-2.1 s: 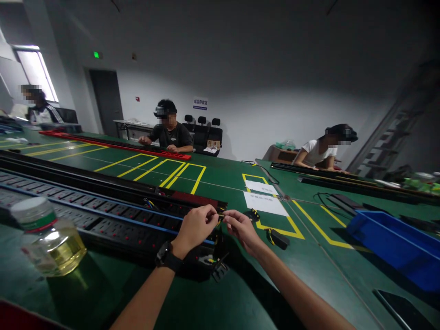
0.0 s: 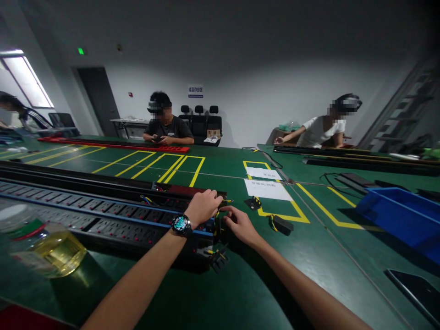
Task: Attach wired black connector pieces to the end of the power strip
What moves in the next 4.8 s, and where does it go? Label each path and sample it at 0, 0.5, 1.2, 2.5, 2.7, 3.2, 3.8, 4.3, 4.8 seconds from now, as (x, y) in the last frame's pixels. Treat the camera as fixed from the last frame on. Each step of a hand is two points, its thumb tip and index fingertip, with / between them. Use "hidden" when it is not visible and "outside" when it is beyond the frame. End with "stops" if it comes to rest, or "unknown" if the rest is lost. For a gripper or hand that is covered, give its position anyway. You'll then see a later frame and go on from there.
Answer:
left hand: (216, 206)/(218, 204) (216, 206)/(217, 204) (216, 206)/(218, 203) (215, 205)/(216, 203) (214, 206)/(215, 205) (213, 204)/(211, 206) (213, 204)/(210, 207) (217, 208)/(214, 210) (219, 209)/(212, 210)

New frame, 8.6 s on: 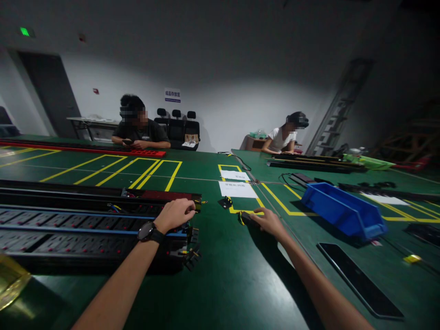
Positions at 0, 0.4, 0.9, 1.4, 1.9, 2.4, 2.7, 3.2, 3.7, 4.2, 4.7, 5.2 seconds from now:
black rectangular end cap: (249, 219) (250, 204) (200, 212) (197, 219) (196, 218) (193, 218) stops
short yellow-green wire: (241, 218) (241, 218) (241, 218) (241, 218) (241, 218) (241, 218) (241, 218) (242, 220) (242, 221) (216, 213) (205, 207) (206, 205)
right hand: (251, 214)/(253, 214) (254, 203)/(254, 199) (203, 215)/(201, 210) (199, 219)/(196, 212) (202, 221)/(194, 210) (204, 223)/(192, 209) (203, 223)/(194, 210) (223, 203)/(222, 205) (240, 216)/(240, 214) (220, 213)/(216, 211) (208, 211)/(206, 210) (210, 207)/(208, 208)

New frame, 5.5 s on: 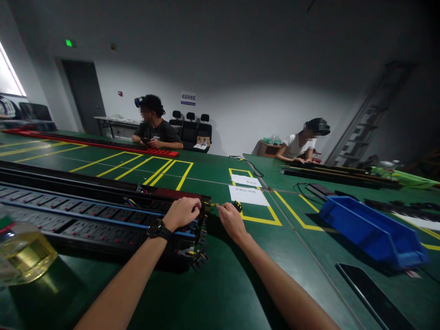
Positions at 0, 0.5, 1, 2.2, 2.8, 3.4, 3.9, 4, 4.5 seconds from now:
black connector with yellow wire: (236, 206) (239, 205) (235, 207) (218, 205) (220, 208) (216, 210) stops
right hand: (220, 210)/(215, 208) (240, 203)/(239, 199) (236, 210)/(234, 200) (221, 209)/(218, 203) (218, 212)/(216, 205) (217, 213)/(214, 206) (217, 213)/(212, 209) stops

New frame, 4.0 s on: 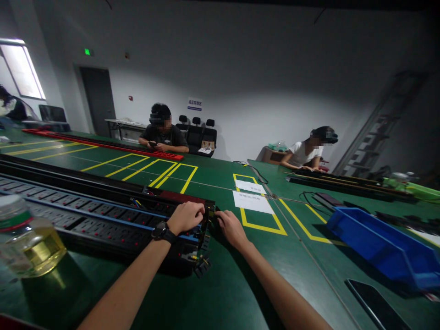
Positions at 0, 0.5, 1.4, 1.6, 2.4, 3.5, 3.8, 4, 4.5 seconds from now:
black pronged terminal connector: (201, 267) (201, 267) (201, 267) (201, 267) (201, 267) (208, 263) (208, 265) (206, 268) (238, 229)
right hand: (220, 218)/(215, 215) (220, 218)/(215, 215) (221, 220)/(215, 213) (222, 220)/(215, 213) (224, 220)/(221, 204) (215, 257)/(212, 257) (214, 264)/(215, 264) (213, 265)/(218, 272) (246, 228)/(248, 239)

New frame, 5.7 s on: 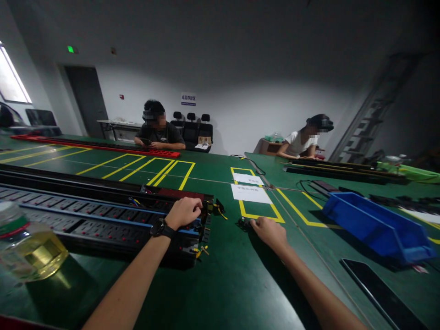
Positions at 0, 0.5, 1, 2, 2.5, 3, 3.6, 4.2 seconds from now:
right hand: (253, 220)/(259, 230) (214, 252)/(215, 252) (212, 256)/(214, 260) (202, 264)/(195, 253) (201, 261)/(192, 253) (202, 259)/(191, 245) (236, 228)/(235, 228) (234, 230)/(232, 229)

